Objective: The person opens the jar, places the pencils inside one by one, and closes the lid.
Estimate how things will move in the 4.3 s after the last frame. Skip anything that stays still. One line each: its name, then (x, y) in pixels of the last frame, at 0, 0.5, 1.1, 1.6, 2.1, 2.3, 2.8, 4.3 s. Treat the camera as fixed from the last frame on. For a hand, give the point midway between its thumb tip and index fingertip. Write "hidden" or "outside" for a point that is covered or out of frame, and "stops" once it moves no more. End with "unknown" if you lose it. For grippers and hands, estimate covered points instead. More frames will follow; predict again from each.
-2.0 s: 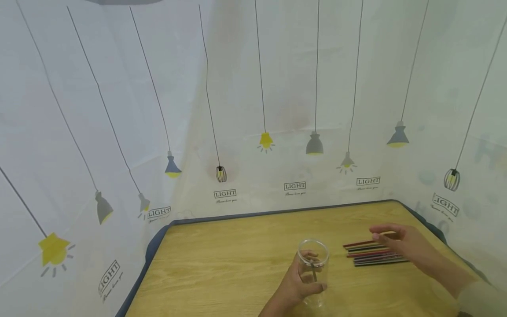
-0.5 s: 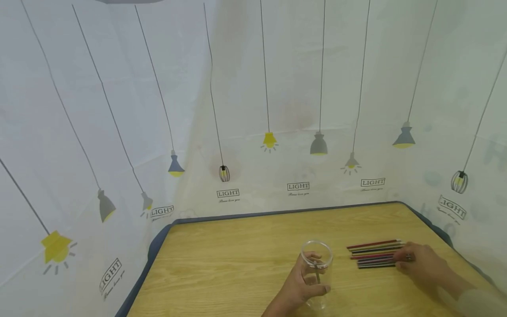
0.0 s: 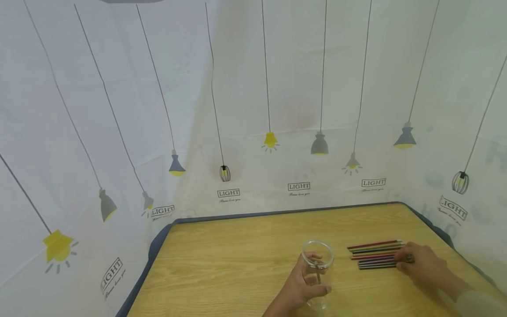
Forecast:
black pencil: (387, 267) (387, 267) (386, 268) (382, 258) (369, 239) (365, 232) (356, 224) (330, 210)
left hand: (322, 266) (322, 266) (322, 265) (322, 266) (323, 266) (323, 266) (323, 265) (326, 253)
right hand: (389, 257) (391, 260) (390, 262) (388, 256) (373, 242) (368, 237) (357, 229) (328, 216)

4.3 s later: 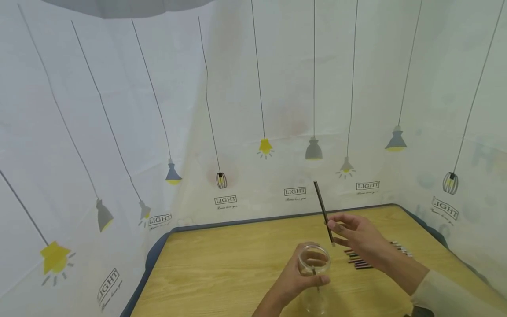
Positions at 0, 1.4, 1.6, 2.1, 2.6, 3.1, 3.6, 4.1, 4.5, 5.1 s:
black pencil: (324, 214) (306, 212) (306, 213) (304, 216) (302, 218) (301, 220) (300, 223) (301, 225) (316, 269) (316, 269)
right hand: (323, 220) (307, 219) (306, 220) (305, 223) (303, 224) (302, 227) (302, 228) (303, 229) (314, 210) (324, 206)

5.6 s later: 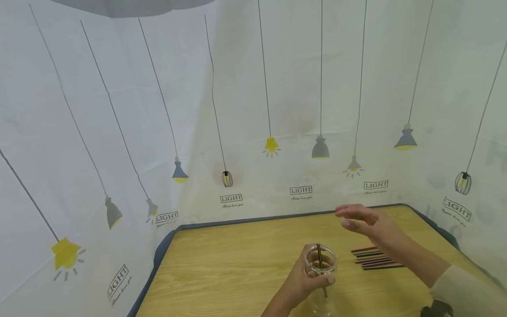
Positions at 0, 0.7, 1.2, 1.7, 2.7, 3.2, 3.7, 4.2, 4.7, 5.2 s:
dark green pencil: (391, 267) (391, 267) (391, 267) (391, 267) (391, 267) (389, 266) (389, 266) (389, 266) (387, 267) (375, 254)
right hand: (336, 215) (358, 229) (370, 240) (384, 249) (392, 255) (392, 256) (393, 257) (393, 259) (393, 260) (384, 253)

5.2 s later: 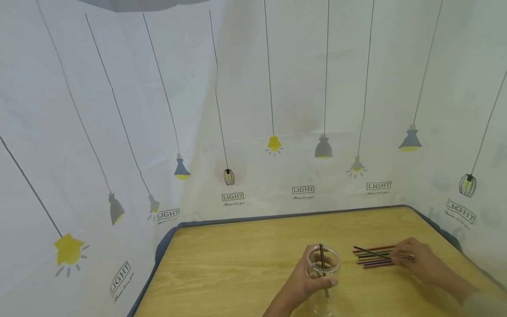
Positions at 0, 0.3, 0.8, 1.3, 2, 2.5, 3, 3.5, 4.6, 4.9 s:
dark green pencil: (379, 255) (370, 247) (359, 239) (352, 234) (343, 223) (336, 219) (327, 218) (321, 222) (322, 275) (322, 275)
right hand: (386, 254) (374, 247) (362, 240) (353, 235) (343, 227) (336, 223) (326, 223) (320, 226) (321, 221) (325, 219)

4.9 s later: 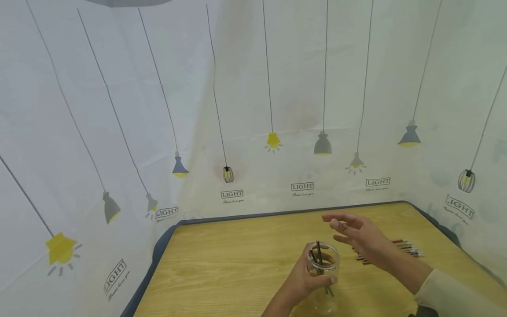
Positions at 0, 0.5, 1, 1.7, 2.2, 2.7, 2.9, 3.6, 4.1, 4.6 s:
right hand: (325, 216) (326, 219) (331, 222) (344, 230) (360, 236) (376, 240) (380, 242) (390, 249) stops

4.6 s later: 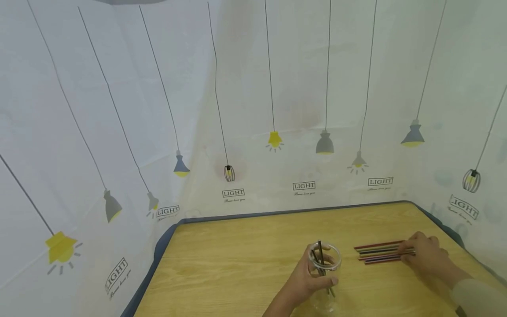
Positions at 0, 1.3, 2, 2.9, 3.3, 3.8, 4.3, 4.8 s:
red pencil: (391, 260) (391, 261) (380, 250) (362, 231) (357, 225) (352, 216) (343, 211) (335, 211)
right hand: (393, 251) (396, 255) (387, 247) (366, 233) (357, 225) (351, 219) (342, 216) (334, 217)

